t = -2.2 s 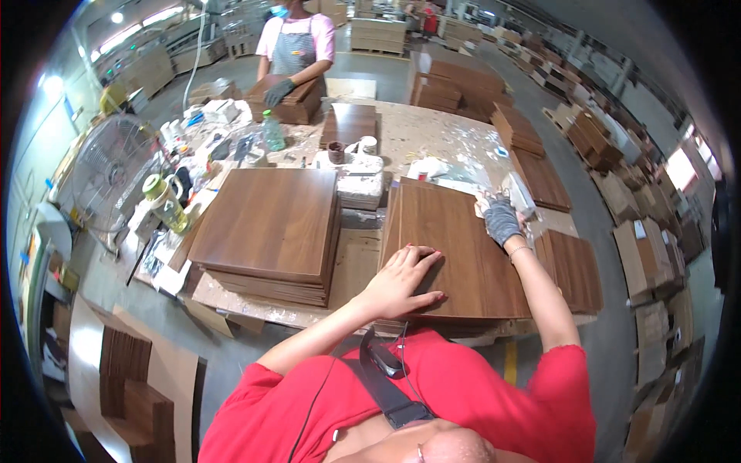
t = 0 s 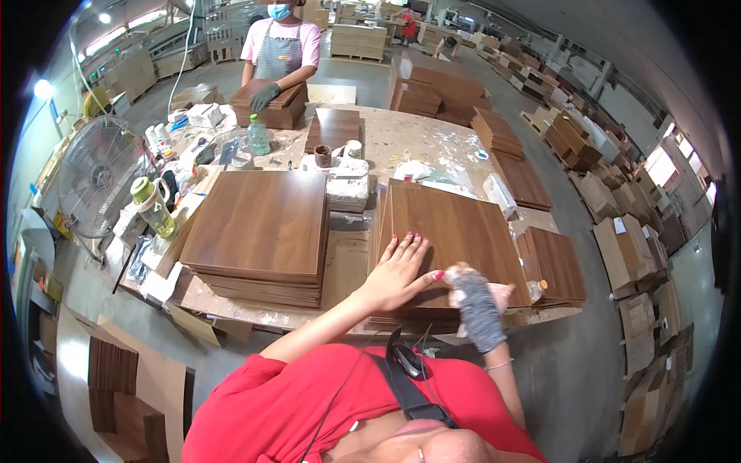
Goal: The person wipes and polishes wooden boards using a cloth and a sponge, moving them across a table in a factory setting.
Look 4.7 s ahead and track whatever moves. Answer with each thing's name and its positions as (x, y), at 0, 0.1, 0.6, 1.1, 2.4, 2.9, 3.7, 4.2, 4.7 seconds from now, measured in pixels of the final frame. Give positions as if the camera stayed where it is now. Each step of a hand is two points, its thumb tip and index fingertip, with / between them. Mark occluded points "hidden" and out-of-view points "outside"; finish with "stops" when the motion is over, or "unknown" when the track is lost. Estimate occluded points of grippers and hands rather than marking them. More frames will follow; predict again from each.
stained pinkish-white cloth: (475, 288) (506, 285) (528, 304) hidden (472, 268) (452, 220) (495, 274) (509, 302) (497, 299)
left hand: (433, 277)/(422, 241) (436, 282)/(427, 247) (436, 284)/(432, 252) (433, 285)/(428, 253) (432, 277)/(415, 236) (433, 298)/(428, 250) (428, 279)/(431, 250) (421, 280)/(427, 251) (414, 268)/(415, 246)
right hand: (500, 290)/(464, 268) (507, 284)/(492, 265) (537, 295)/(534, 286) (598, 375)/(600, 373) (463, 263)/(460, 245) (446, 236)/(442, 216) (485, 287)/(489, 260) (499, 310)/(507, 294) (491, 304)/(492, 297)

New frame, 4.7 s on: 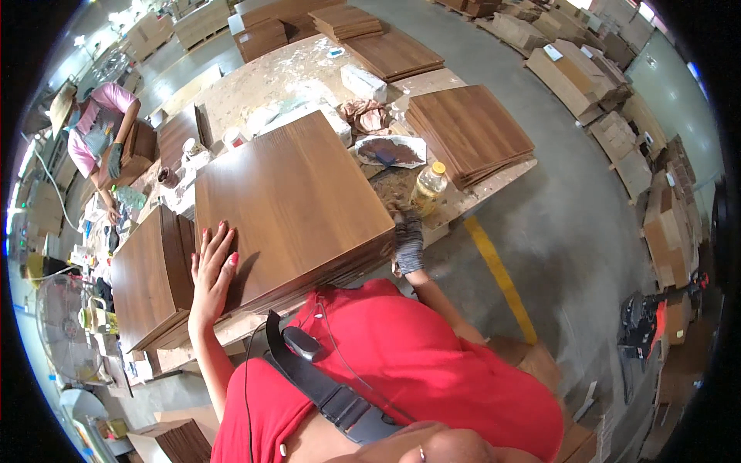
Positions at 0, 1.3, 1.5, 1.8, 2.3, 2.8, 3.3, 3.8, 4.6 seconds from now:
stained pinkish-white cloth: (398, 208) (398, 246) (398, 246) (398, 246) (398, 246) (398, 246) (398, 246) (398, 246) hidden
blue and purple sanding sponge: hidden (335, 105) (327, 106) (330, 110) (354, 150) (401, 222) (352, 255) (231, 309) (303, 274)
left hand: (234, 258)/(231, 232) (258, 250)/(233, 229) unknown
right hand: (393, 217)/(393, 207) (338, 108)/(329, 103) (330, 113)/(322, 102) (334, 120)/(327, 103) (363, 159)/(353, 140) (413, 234)/(399, 210) (354, 276)/(353, 236) (241, 319)/(228, 295) (300, 286)/(300, 262)

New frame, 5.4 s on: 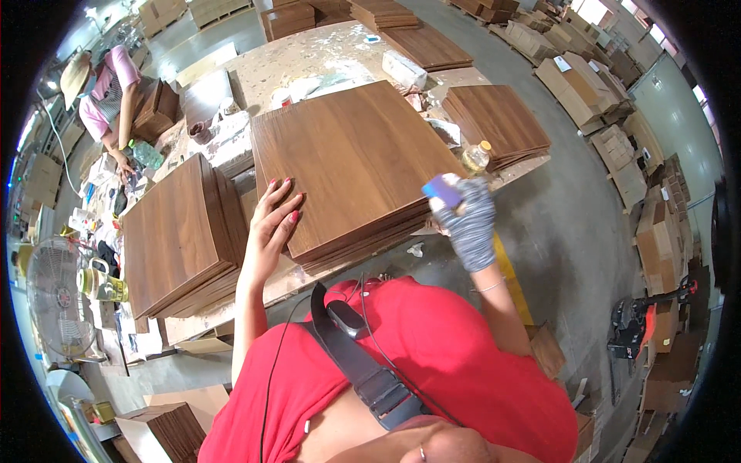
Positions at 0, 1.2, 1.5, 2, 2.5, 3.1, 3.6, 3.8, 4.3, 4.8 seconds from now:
stained pinkish-white cloth: hidden hidden hidden hidden (507, 186) (347, 227) (381, 218) (310, 249) (435, 197) (466, 194)
right hand: (435, 201)/(449, 181) (433, 164)/(435, 161) (441, 164)/(443, 162) (450, 173)/(451, 171) (512, 169)/(502, 153) (362, 236)/(345, 222) (384, 232)/(370, 215) (318, 263)/(304, 234) (432, 211)/(427, 195) (469, 199)/(467, 181)

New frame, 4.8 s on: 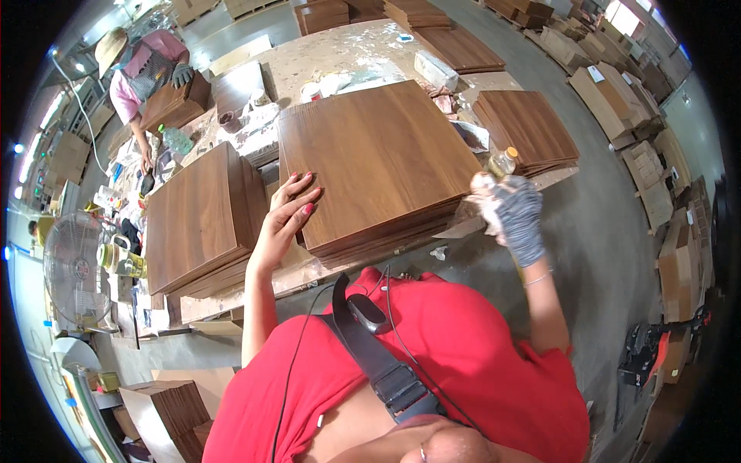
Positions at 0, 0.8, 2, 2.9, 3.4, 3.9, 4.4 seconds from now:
stained pinkish-white cloth: (486, 199) (435, 155) (367, 212) (467, 233) hidden hidden hidden
left hand: (311, 210)/(320, 191) (313, 208)/(322, 190) (308, 208)/(317, 192) (304, 207)/(316, 194) (294, 207)/(300, 187) (253, 246)/(247, 227) (304, 247)/(321, 247)
right hand: (489, 205)/(488, 186) (434, 161)/(428, 155) (370, 227)/(367, 214) (469, 219)/(471, 214) (440, 182)/(444, 172) (431, 136)/(441, 132) (444, 126)/(452, 122)

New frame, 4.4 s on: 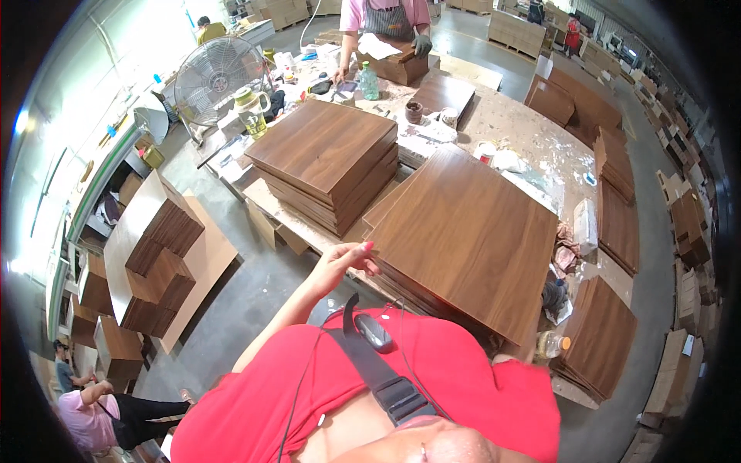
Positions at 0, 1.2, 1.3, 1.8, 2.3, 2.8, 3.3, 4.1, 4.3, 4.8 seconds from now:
blue and purple sanding sponge: hidden (392, 186) (380, 190) (359, 196) (391, 170) (413, 157) (451, 134) (386, 173) (364, 192) (376, 174)
left hand: (364, 244)/(375, 257) (380, 232)/(383, 204) (383, 231)/(388, 204) (386, 231)/(397, 216) (386, 229)/(392, 208) (386, 233)/(394, 217) (383, 229)/(396, 230) (382, 231)/(396, 238) (381, 233)/(397, 237) (376, 230)/(374, 198)
right hand: (549, 275)/(557, 277) (405, 187)/(403, 175) (390, 196)/(385, 182) (371, 203)/(364, 189) (399, 175)/(392, 164) (418, 162)/(414, 153) (451, 133)/(452, 129) (391, 180)/(388, 172) (375, 204)/(366, 187) (380, 184)/(382, 160)

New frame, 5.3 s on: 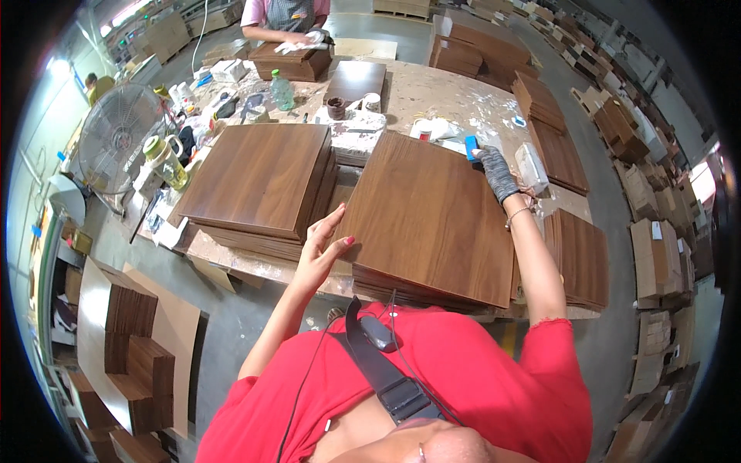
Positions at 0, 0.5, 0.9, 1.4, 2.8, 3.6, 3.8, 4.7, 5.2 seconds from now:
walnut-finish wooden board: (431, 215) (447, 234) (446, 231) hidden (445, 228) hidden hidden hidden (457, 235)
blue and purple sanding sponge: (472, 148) (483, 145) (408, 134) (414, 144) (436, 151) (511, 181) (522, 179) (526, 187) (533, 206)
left hand: (351, 243)/(345, 209) (395, 244)/(393, 201) (441, 267)/(437, 220) unknown
right hand: (473, 152)/(475, 147) (487, 148)/(482, 150) (411, 134)/(411, 132) (411, 141)/(420, 142) (436, 149)/(439, 148) (508, 178)/(517, 184) (522, 175)/(527, 180) (529, 189)/(525, 186) (536, 214)/(538, 198)

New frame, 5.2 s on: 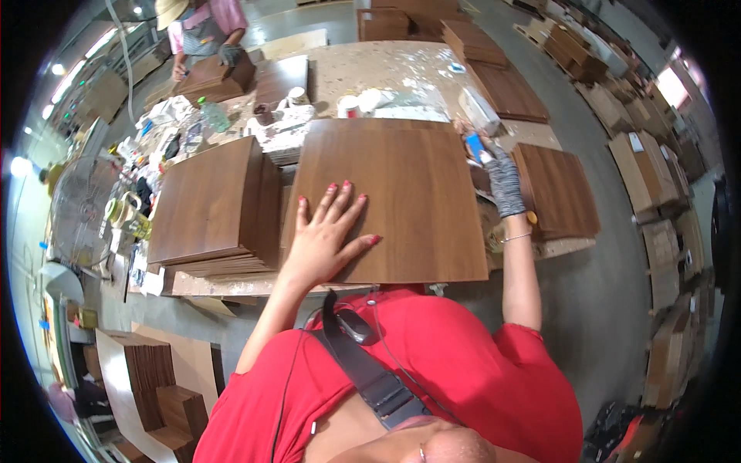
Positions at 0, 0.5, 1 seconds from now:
blue and purple sanding sponge: (476, 147) (478, 212) (486, 280)
left hand: (372, 241)/(359, 196) (360, 232)/(356, 196) (354, 227)/(352, 197)
right hand: (481, 155)/(480, 137) (485, 225)/(486, 203) (494, 293)/(494, 266)

